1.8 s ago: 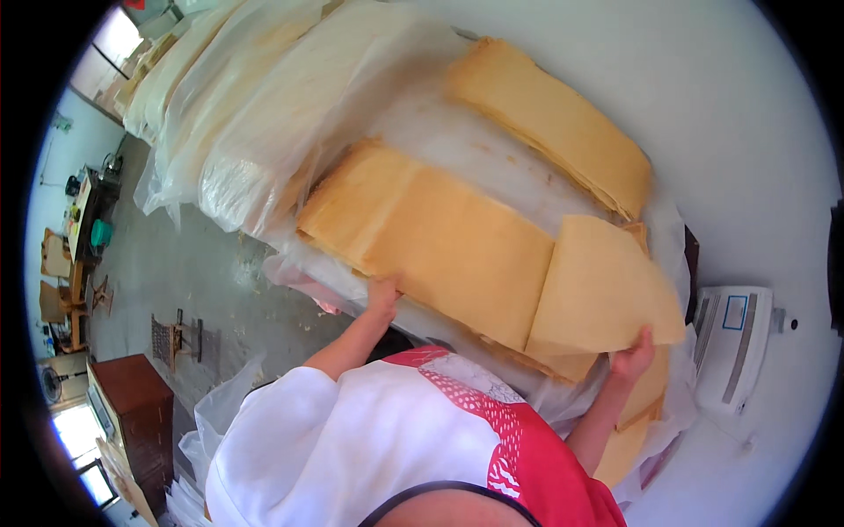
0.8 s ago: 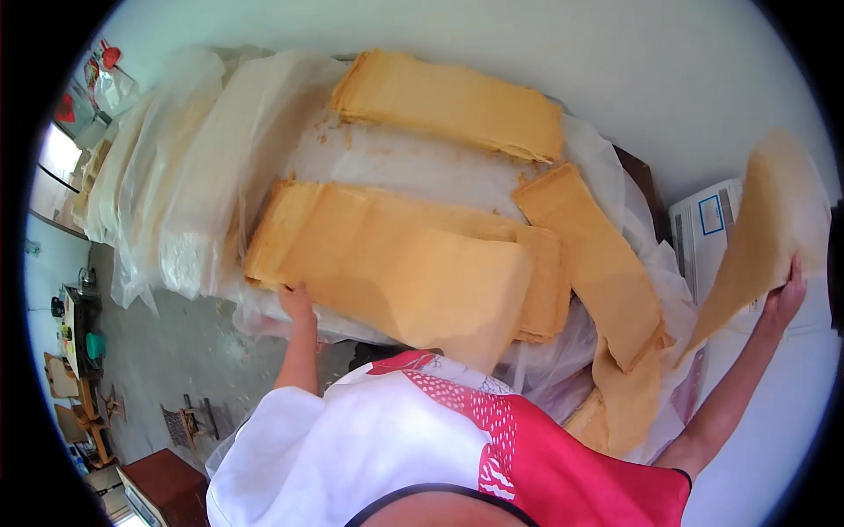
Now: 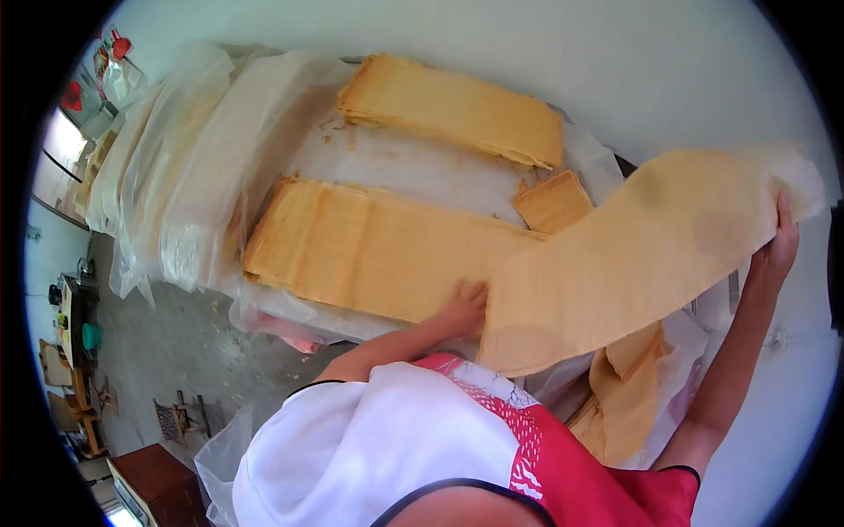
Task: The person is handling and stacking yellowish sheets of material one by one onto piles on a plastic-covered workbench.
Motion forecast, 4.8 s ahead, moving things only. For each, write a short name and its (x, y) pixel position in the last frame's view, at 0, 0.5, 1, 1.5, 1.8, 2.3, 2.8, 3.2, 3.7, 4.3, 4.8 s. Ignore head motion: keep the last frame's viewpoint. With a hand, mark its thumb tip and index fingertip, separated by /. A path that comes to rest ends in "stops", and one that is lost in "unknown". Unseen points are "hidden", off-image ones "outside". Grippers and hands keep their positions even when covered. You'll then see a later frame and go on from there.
long yellowish sheet: (633, 257) (505, 104) (369, 197) (385, 260) (393, 260) stops
left hand: (481, 316)/(485, 302) (458, 165)/(455, 125) (323, 244)/(334, 229) (366, 306)/(372, 297) (388, 314)/(393, 304) (357, 285)/(357, 267) (341, 266)/(339, 242) (340, 277)/(340, 254) (343, 231)/(338, 221) (358, 224)/(361, 214) (357, 222)/(361, 212)
right hand: (782, 195)/(775, 182) (600, 28)/(574, 21) (564, 186)/(537, 168) (514, 299)/(509, 296) (523, 280)/(531, 268) (459, 237)/(464, 215) (350, 186)/(356, 174) (350, 197)/(350, 179) (410, 233)/(409, 211) (530, 237)/(540, 229) (576, 244)/(588, 243)

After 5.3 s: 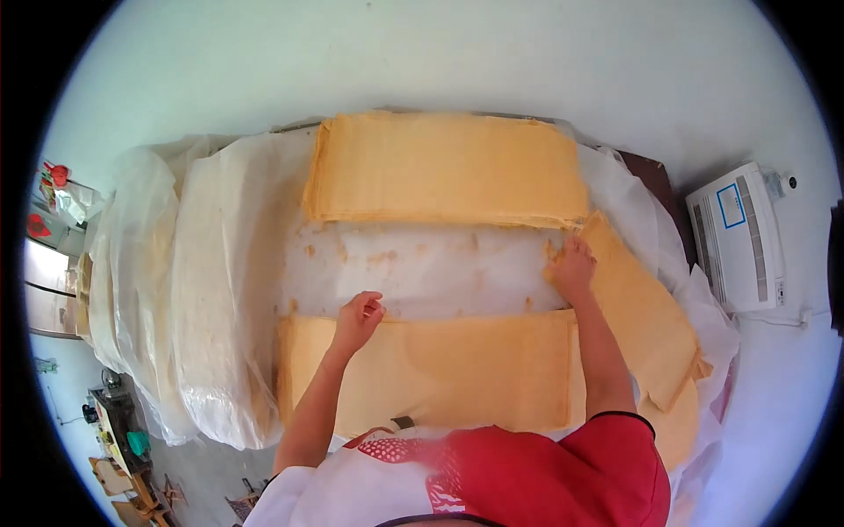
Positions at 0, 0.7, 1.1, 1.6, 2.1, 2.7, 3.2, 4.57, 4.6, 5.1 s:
yellowish sheet with torn edge: hidden hidden hidden (585, 316) (565, 301) (598, 300) (609, 355) (512, 356) stops
curved yellowish sheet: (640, 310) (661, 318) (692, 304) (636, 374) (633, 378) (685, 323) (715, 381) (779, 444) (778, 435) (665, 389)
left hand: (381, 311)/(377, 301) (410, 383)/(410, 368) (521, 367)/(529, 345) (607, 369)/(602, 327) (596, 352)/(598, 353) (579, 353)/(581, 346) (528, 338)/(530, 331) (397, 348)/(405, 334) (401, 346)/(409, 332) (453, 362)/(454, 344)
right hand: (557, 262)/(573, 237) (645, 268)/(650, 262) (694, 309)/(697, 295) (618, 356)/(613, 358) (615, 360)/(610, 356) (719, 348)/(716, 335) (792, 405)/(790, 394) unknown

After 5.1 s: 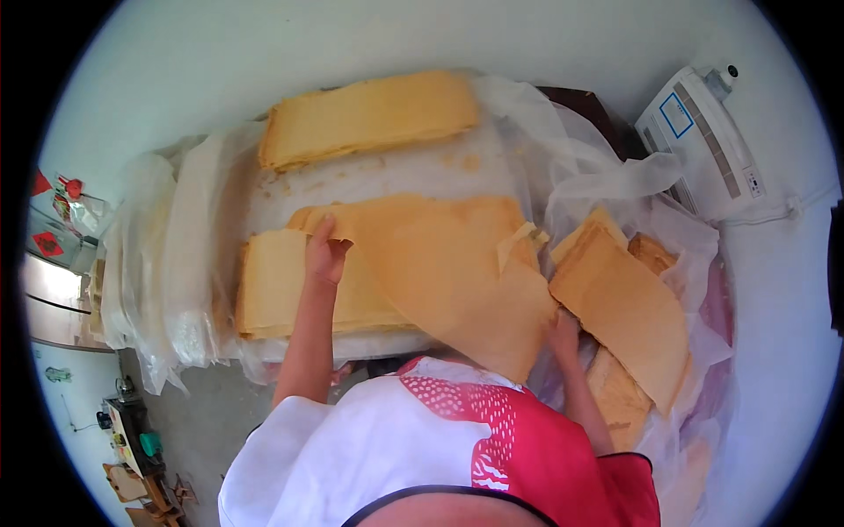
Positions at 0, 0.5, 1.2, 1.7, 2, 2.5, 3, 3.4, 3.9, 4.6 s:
yellowish sheet with torn edge: (442, 270) (436, 265) (396, 268) (397, 267) (391, 272) stops
left hand: (332, 218)/(337, 210) (316, 236)/(320, 227) (293, 316)/(296, 310) (284, 316)/(272, 308) (315, 290)/(307, 275) (300, 287)/(294, 272) (298, 273)/(295, 260) (293, 168)/(291, 166) (284, 156)/(284, 157) (287, 151)/(288, 150)
right hand: (546, 324)/(558, 315) (550, 264)/(551, 251) (530, 244)/(534, 226) (507, 236)/(513, 217) (496, 205)/(506, 190) (468, 214)/(475, 203) (394, 271)/(381, 258) (378, 197)/(377, 193) (329, 159)/(329, 145) (316, 151)/(313, 140)

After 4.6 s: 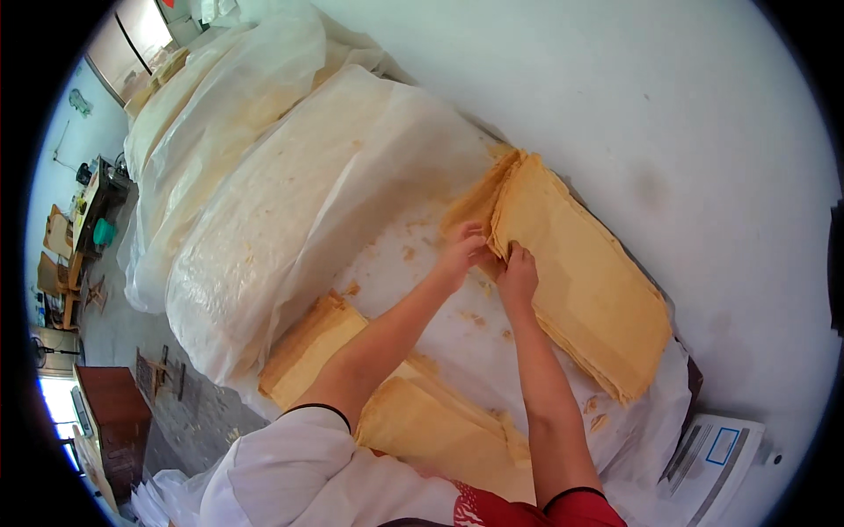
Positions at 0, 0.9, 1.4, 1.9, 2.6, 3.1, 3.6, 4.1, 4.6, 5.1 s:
ragged-edged yellowish sheet: (574, 270) (694, 262) (781, 378) (536, 440) (474, 401) (594, 475) (674, 515) (422, 431) (438, 430) (426, 424)
left hand: (483, 238)/(481, 224) (541, 312)/(554, 302) (540, 310)/(548, 300) (456, 408)/(491, 400) (375, 369)/(379, 364) (433, 478)/(445, 467) (483, 523)/(502, 479) (389, 453)/(399, 450) (313, 382)/(310, 373) (280, 383)/(275, 381)
right hand: (506, 260)/(514, 244) (728, 291)/(728, 279) unknown

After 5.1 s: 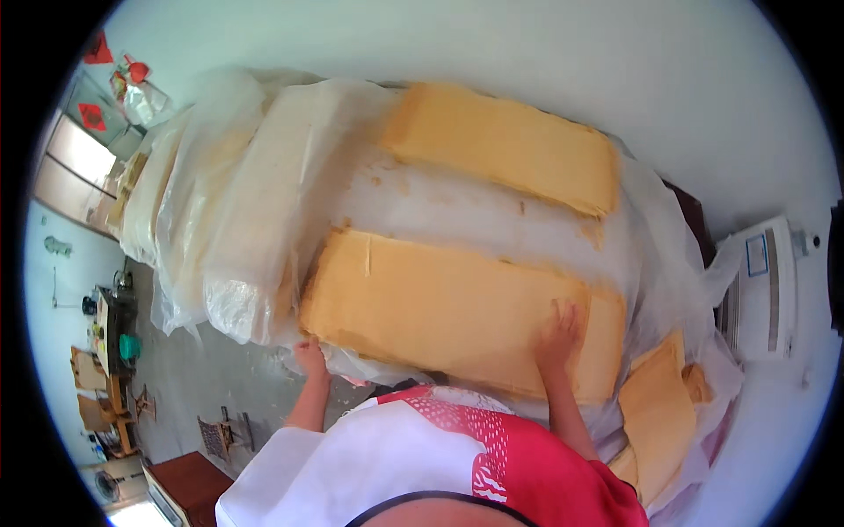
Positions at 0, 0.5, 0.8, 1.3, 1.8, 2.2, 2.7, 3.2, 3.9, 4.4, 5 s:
layered yellowish sheet: (508, 145) (508, 145) (508, 145) (508, 145) (508, 145) (508, 145) (509, 143) (510, 139) (527, 84) (500, 139) (487, 60)
left hand: (320, 337)/(315, 338) (420, 168)/(421, 167) (422, 155)/(421, 155) (422, 164)/(417, 160) (420, 159)/(414, 151) (427, 155)/(418, 147) (433, 147)/(432, 145) (429, 152)/(428, 153) (461, 162)/(456, 146) (453, 124)/(460, 127) (504, 66)/(499, 46)
right hand: (545, 327)/(563, 305) (493, 256)/(499, 236) (501, 251)/(506, 234) (462, 182)/(466, 159) (436, 162)/(445, 144) (440, 154)/(444, 146) (439, 150)/(442, 138) (448, 137)/(453, 147) (520, 77)/(513, 79) (475, 195)/(473, 179) (595, 185)/(579, 182)

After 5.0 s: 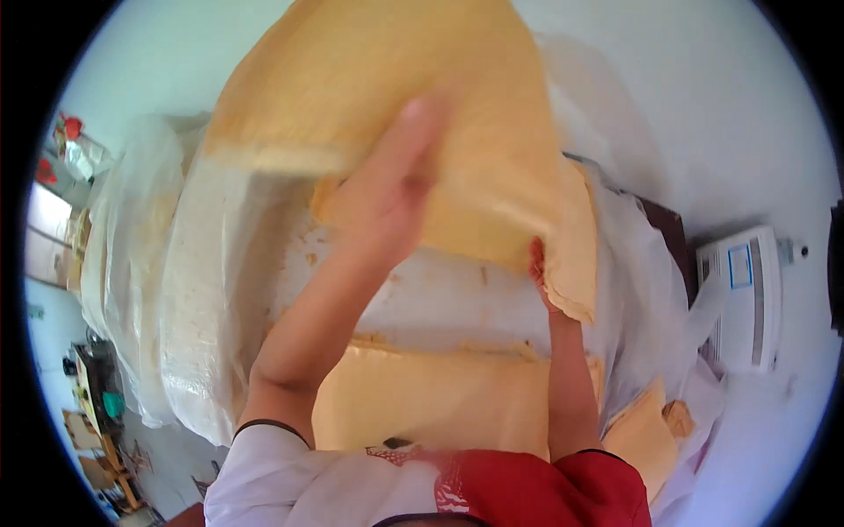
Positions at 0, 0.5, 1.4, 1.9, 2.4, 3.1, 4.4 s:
curved yellowish sheet: (642, 445) (642, 445) (642, 445) (642, 445) (642, 445) (649, 463) (680, 452)
layered yellowish sheet: (422, 112) (433, 374) (582, 326) (466, 393) (479, 394) stops
left hand: (440, 160)/(431, 117) (346, 432)/(352, 407) (396, 468)/(401, 434) (370, 428)/(381, 426) (419, 453)/(425, 459) (576, 481)/(570, 482) (627, 502)/(624, 489)
right hand: (571, 242)/(551, 235) (605, 391)/(579, 376) (694, 403)/(703, 385) (556, 440)/(553, 438) (608, 444)/(617, 434) (642, 455)/(652, 449) (703, 472)/(704, 458)

